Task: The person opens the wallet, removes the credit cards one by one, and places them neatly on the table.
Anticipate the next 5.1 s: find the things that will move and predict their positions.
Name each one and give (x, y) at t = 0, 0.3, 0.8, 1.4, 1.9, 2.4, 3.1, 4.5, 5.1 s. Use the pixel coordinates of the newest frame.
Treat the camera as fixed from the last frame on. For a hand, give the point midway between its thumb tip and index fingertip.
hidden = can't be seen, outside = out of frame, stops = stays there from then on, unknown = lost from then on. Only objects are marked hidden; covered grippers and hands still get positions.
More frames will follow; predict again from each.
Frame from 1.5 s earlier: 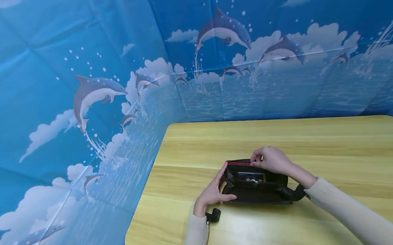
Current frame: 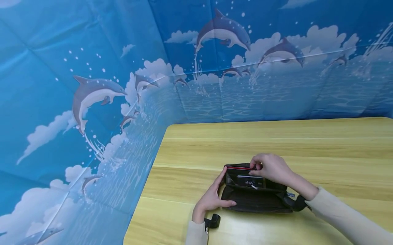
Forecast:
red card with black stripe: (240, 169) (240, 170) (241, 171) (240, 169) (240, 169) (241, 167) (242, 166) (274, 158) (292, 164)
right hand: (257, 172) (256, 173) (257, 174) (257, 172) (257, 171) (257, 169) (258, 165) (287, 150) (305, 158)

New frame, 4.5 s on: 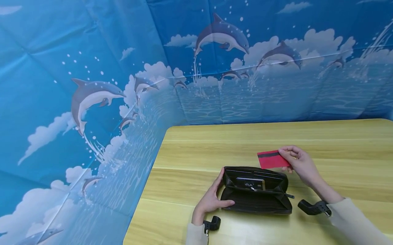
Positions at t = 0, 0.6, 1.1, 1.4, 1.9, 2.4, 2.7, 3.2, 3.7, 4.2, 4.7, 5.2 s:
red card with black stripe: (273, 159) (291, 165) (300, 170) (301, 171) (301, 173) (302, 174) (301, 174) (301, 174) (301, 174) (301, 174) (301, 175) (304, 172)
right hand: (286, 151) (303, 159) (313, 163) (314, 165) (317, 169) (317, 170) (316, 171) (316, 171) (316, 172) (316, 172) (317, 170) (314, 162)

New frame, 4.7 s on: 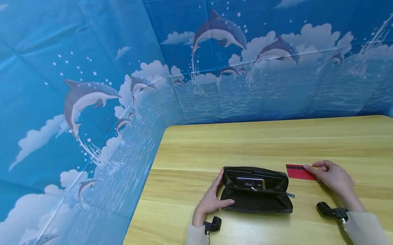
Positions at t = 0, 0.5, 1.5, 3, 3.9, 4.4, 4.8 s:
right hand: (317, 167) (314, 159) (275, 177) (278, 175) stops

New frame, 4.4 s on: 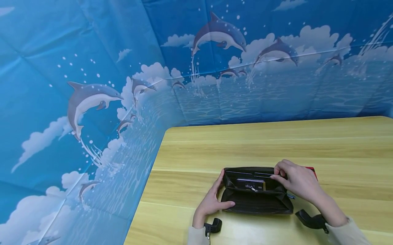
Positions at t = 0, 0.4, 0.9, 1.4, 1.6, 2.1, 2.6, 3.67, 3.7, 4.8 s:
dark gray card: (268, 174) (269, 174) (269, 174) (269, 175) (269, 175) (271, 174) (273, 167) (301, 166) (302, 165) (337, 171)
right hand: (280, 177) (280, 177) (280, 177) (281, 179) (282, 179) (284, 177) (286, 173) (314, 160) (316, 160) (352, 169)

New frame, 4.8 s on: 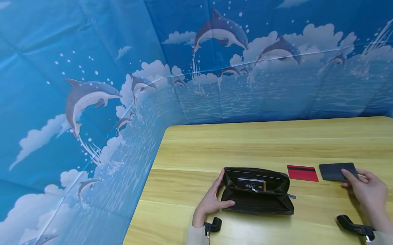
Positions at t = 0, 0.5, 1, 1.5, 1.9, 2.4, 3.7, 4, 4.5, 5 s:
right hand: (353, 170) (358, 174) (358, 175) (356, 176) (355, 176) (335, 160) (253, 175) stops

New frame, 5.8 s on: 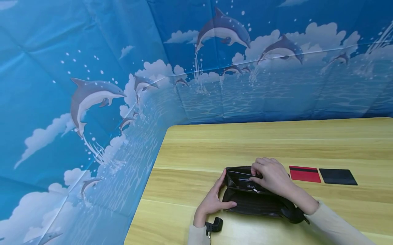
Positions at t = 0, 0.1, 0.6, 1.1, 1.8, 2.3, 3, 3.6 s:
glossy black card: (242, 174) (242, 174) (242, 171) (242, 171) (244, 170) (251, 168) (268, 154) (322, 153)
right hand: (258, 178) (258, 178) (258, 175) (258, 172) (260, 167) (263, 161) (281, 153) (336, 155)

